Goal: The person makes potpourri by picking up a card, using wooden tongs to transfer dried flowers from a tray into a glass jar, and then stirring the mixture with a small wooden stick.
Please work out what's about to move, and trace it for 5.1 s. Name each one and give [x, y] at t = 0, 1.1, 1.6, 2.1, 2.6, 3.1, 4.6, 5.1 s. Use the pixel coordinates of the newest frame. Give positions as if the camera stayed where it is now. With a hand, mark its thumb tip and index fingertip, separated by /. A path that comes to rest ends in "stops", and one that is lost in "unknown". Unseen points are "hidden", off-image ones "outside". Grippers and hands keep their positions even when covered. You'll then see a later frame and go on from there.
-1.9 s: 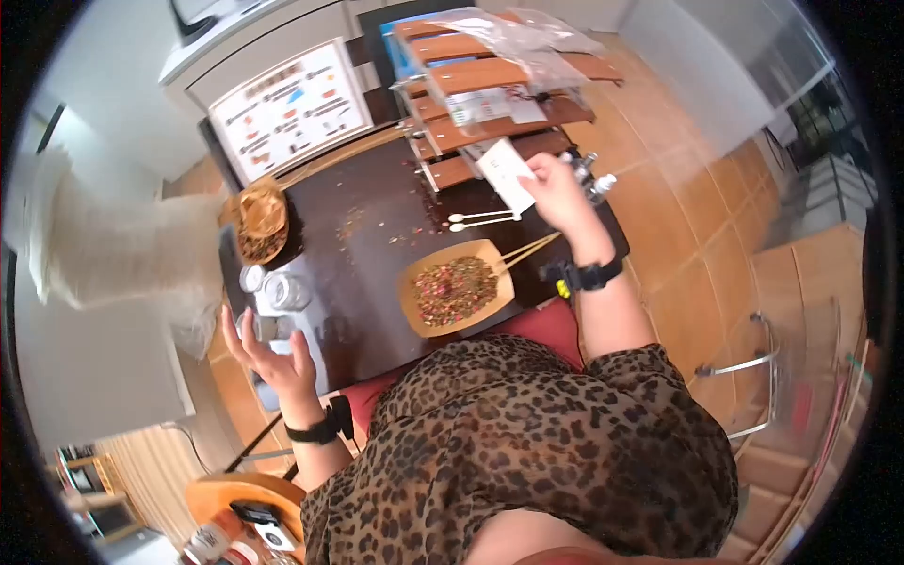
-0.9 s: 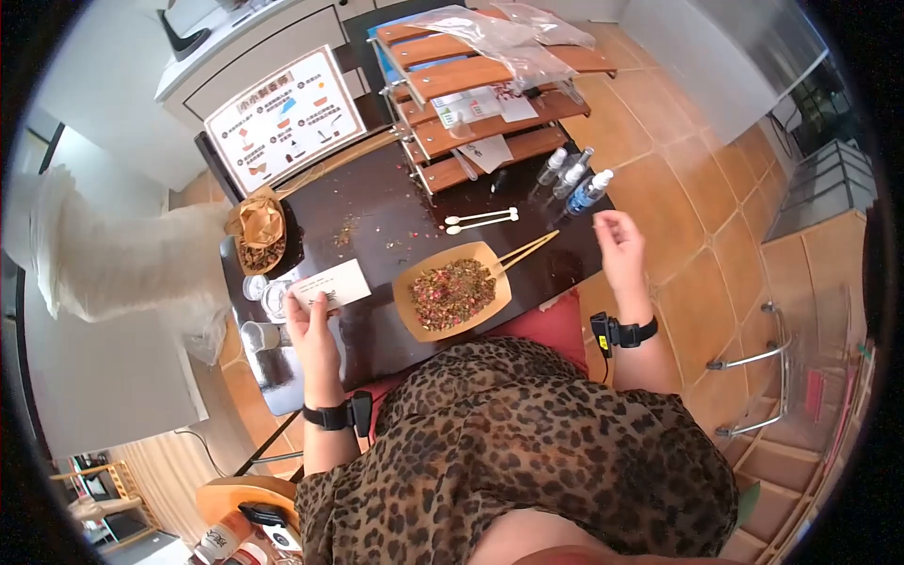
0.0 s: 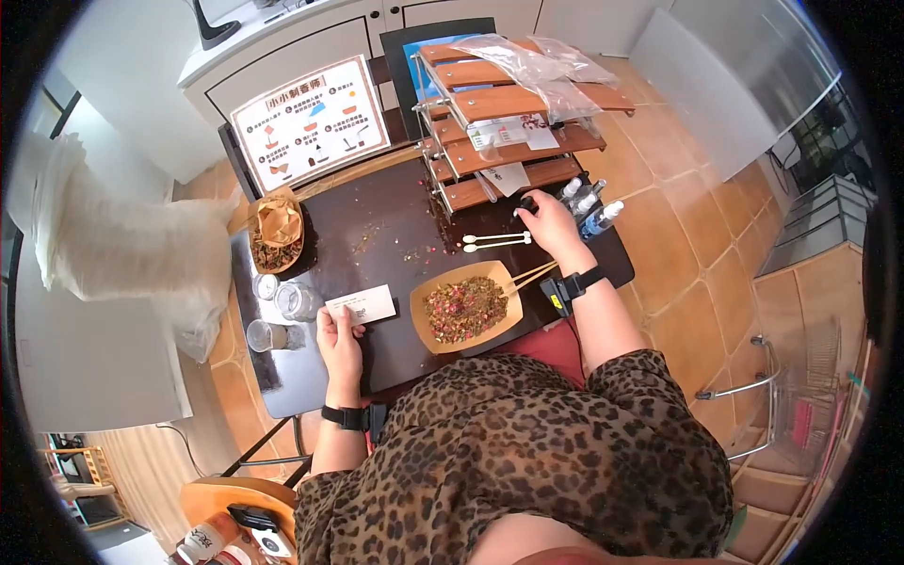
white printed card: [362, 307] [362, 307] [361, 307] [362, 306] [363, 300] [366, 299] [349, 218] [376, 255]
pair of small white spoons: [496, 242] [496, 242] [493, 241] [514, 233] [511, 239] [511, 239] hidden hidden
left hand: [342, 307]/[346, 308] [342, 307]/[346, 309] [342, 307]/[346, 310] [343, 307]/[346, 309] [346, 307]/[348, 304] [361, 310]/[360, 298] [343, 270]/[349, 285] [336, 271]/[336, 293]
right hand: [520, 212]/[526, 198] [528, 237]/[528, 223] [520, 244]/[519, 235] [541, 243]/[543, 240] [477, 286]/[478, 273] [380, 288]/[367, 277] [356, 206]/[349, 202] [380, 240]/[374, 240]

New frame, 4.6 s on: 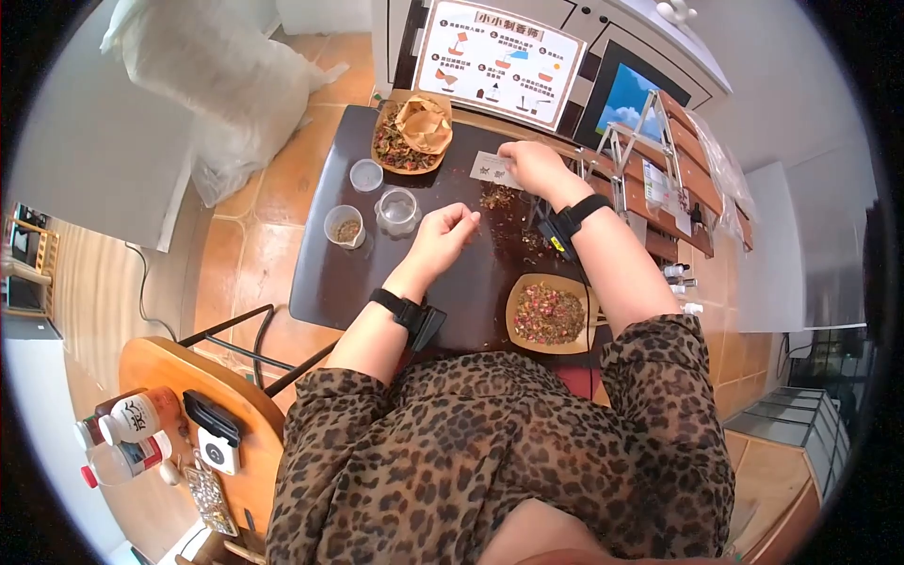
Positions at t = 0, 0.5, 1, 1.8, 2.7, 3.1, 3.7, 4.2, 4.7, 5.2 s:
white printed card: [494, 169] [500, 220] [514, 147] [470, 154] [469, 201] [485, 195] [434, 181] [492, 211] [534, 162] [545, 151]
left hand: [478, 216]/[472, 233] [471, 213]/[454, 233] [472, 214]/[454, 232] [476, 218]/[456, 231] [464, 211]/[459, 236] stops
right hand: [511, 165]/[502, 156] [514, 210]/[506, 206] [527, 144]/[520, 138] [477, 143]/[467, 139] [483, 191]/[473, 188] [499, 185]/[489, 181] [458, 173]/[457, 175] [511, 208]/[510, 211] [559, 161]/[554, 162] [561, 162]/[559, 164]

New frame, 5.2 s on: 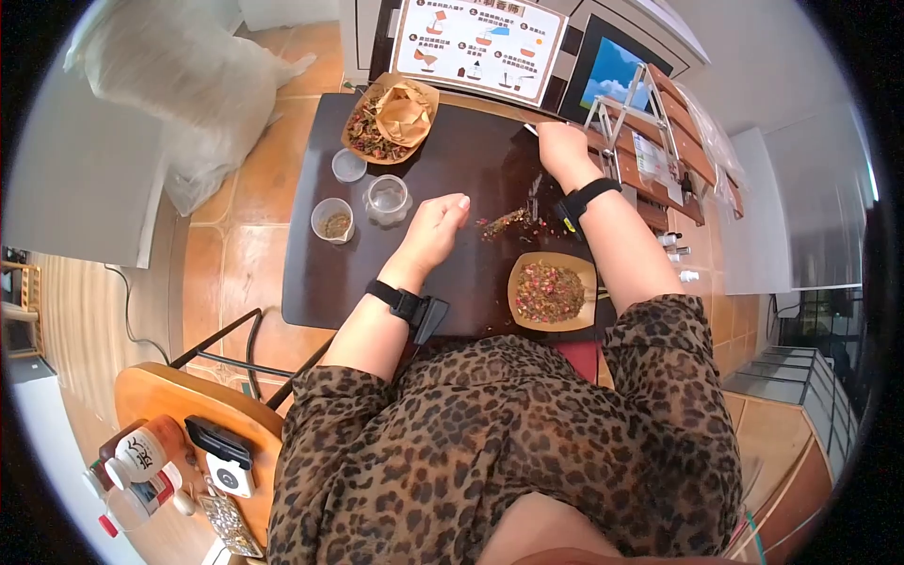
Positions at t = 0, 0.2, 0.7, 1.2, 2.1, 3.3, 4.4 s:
white printed card: [531, 129] [528, 147] [537, 153] [535, 119] [554, 152] [576, 208] [567, 210]
right hand: [549, 139]/[546, 141] [544, 160]/[541, 162] [556, 162]/[552, 159] [544, 134]/[542, 134] [567, 168]/[566, 169] [586, 221]/[589, 219] [580, 210]/[578, 211]

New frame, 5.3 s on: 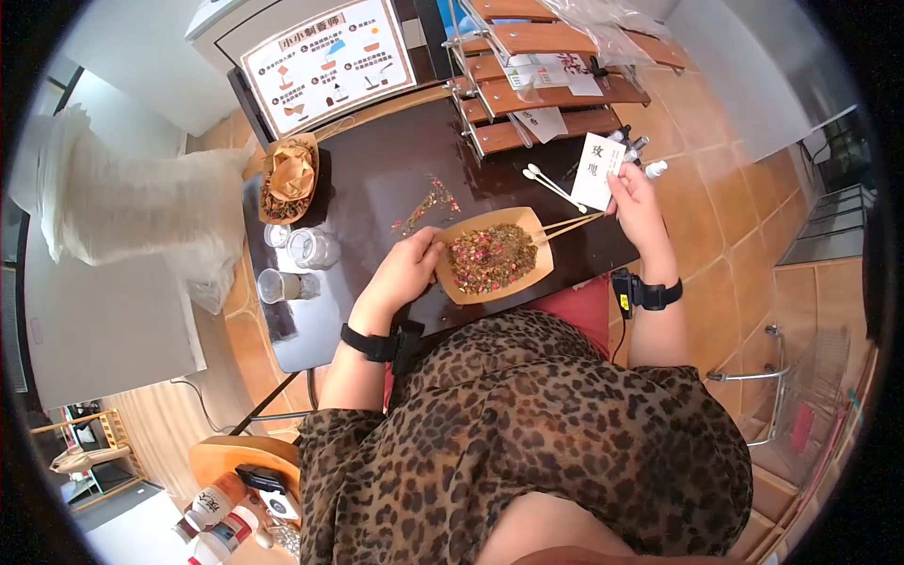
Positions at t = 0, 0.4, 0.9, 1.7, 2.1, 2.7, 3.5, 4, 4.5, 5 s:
white printed card: [597, 172] [565, 209] [571, 199] [483, 205] [435, 203] [436, 161] [438, 174] [436, 155] [415, 160] [419, 203]
paper tray of dried flower mix: [492, 256] [477, 252] [413, 238] [330, 218] [331, 224] [354, 229] [377, 234] [330, 238] [336, 245] [339, 248]
wooden tongs: [571, 225] [542, 224] [546, 200] [566, 289] stops
left hand: [440, 247]/[443, 239] [425, 246]/[426, 238] [358, 254]/[362, 243] [286, 262]/[290, 248] [286, 269]/[292, 256] [309, 270]/[313, 257] [330, 272]/[333, 256] [288, 289]/[290, 272] [293, 296]/[297, 280] [297, 297]/[300, 281]
right hand: [606, 175]/[600, 178] [574, 206]/[572, 212] [581, 198]/[579, 200] [491, 202]/[500, 209] [441, 199]/[451, 206] [449, 158]/[451, 169] [453, 184]/[455, 185] [449, 142]/[450, 143] [427, 146]/[426, 148] [428, 187]/[428, 190]

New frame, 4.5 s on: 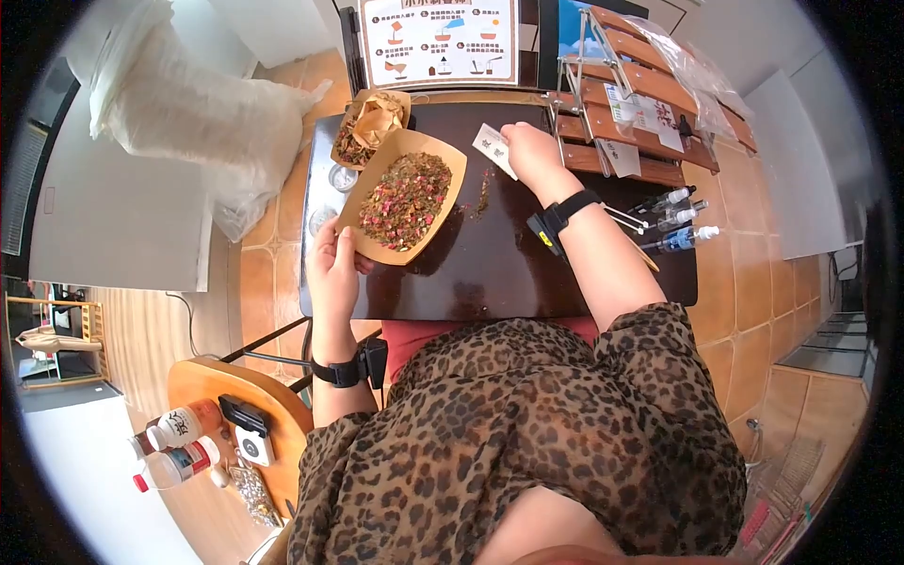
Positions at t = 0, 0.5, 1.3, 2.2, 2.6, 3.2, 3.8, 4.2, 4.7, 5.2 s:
white printed card: [494, 150] [486, 189] [510, 154] [528, 191] [496, 214] [493, 188] [501, 163] [531, 165] [582, 222] [577, 250]
paper tray of dried flower mix: [403, 196] [405, 200] [413, 204] [417, 197] [413, 198] [406, 195] [449, 204] [452, 204] [494, 159] [498, 150]
left hand: [346, 227]/[354, 215] [349, 230]/[356, 218] [360, 229]/[369, 218] [360, 225]/[368, 213] [358, 226]/[365, 214] [353, 226]/[360, 215] [394, 223]/[401, 211] [398, 221]/[406, 210] [441, 148]/[436, 139] [452, 131]/[450, 123]
right hand: [510, 141]/[508, 143] [500, 177]/[498, 181] [522, 146]/[516, 149] [539, 189]/[540, 190] [507, 211]/[511, 213] [505, 189]/[504, 195] [525, 174]/[531, 172] [545, 180]/[550, 179] [595, 228]/[594, 230] [589, 250]/[588, 252]

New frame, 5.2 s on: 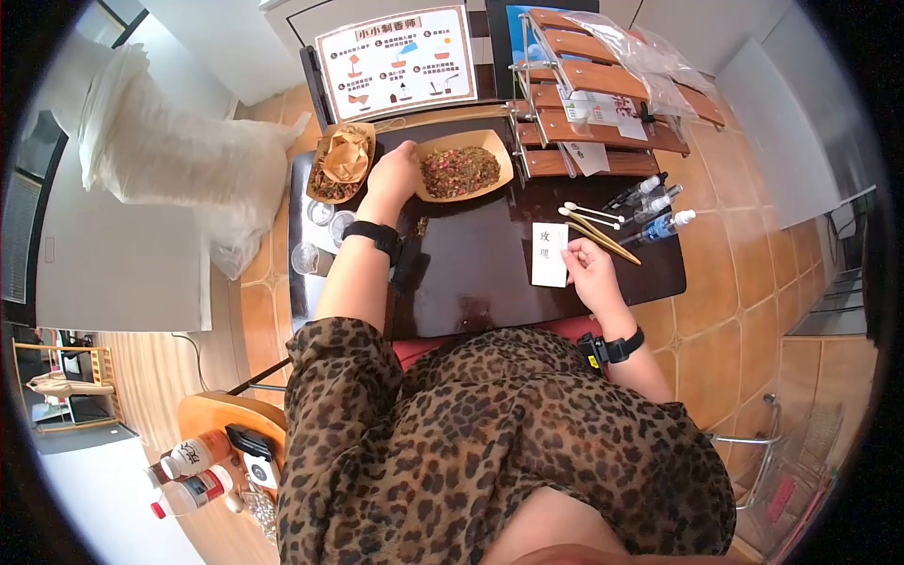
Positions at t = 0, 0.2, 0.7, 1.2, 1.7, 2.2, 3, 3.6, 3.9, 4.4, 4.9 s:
white printed card: [549, 254] [542, 255] [492, 246] [443, 236] [441, 237] [465, 219] [500, 156] [566, 238] [581, 246] [559, 260] [558, 248]
left hand: [415, 154]/[414, 147] [418, 152]/[416, 143] [437, 245]/[405, 210] [450, 263]/[414, 215] [454, 263]/[422, 212] [417, 256]/[394, 210] [437, 252]/[400, 211] [517, 294]/[506, 235] [491, 320]/[495, 234] [508, 266]/[503, 214] [481, 285]/[465, 222]
right hand: [561, 252]/[561, 255] [553, 254]/[555, 258] [502, 243]/[506, 246] [452, 233]/[458, 237] [450, 234]/[456, 240] [478, 215]/[478, 221] [512, 165]/[515, 166] [577, 235]/[579, 239] [591, 242]/[593, 246] [568, 255]/[573, 259] [566, 243]/[571, 247]

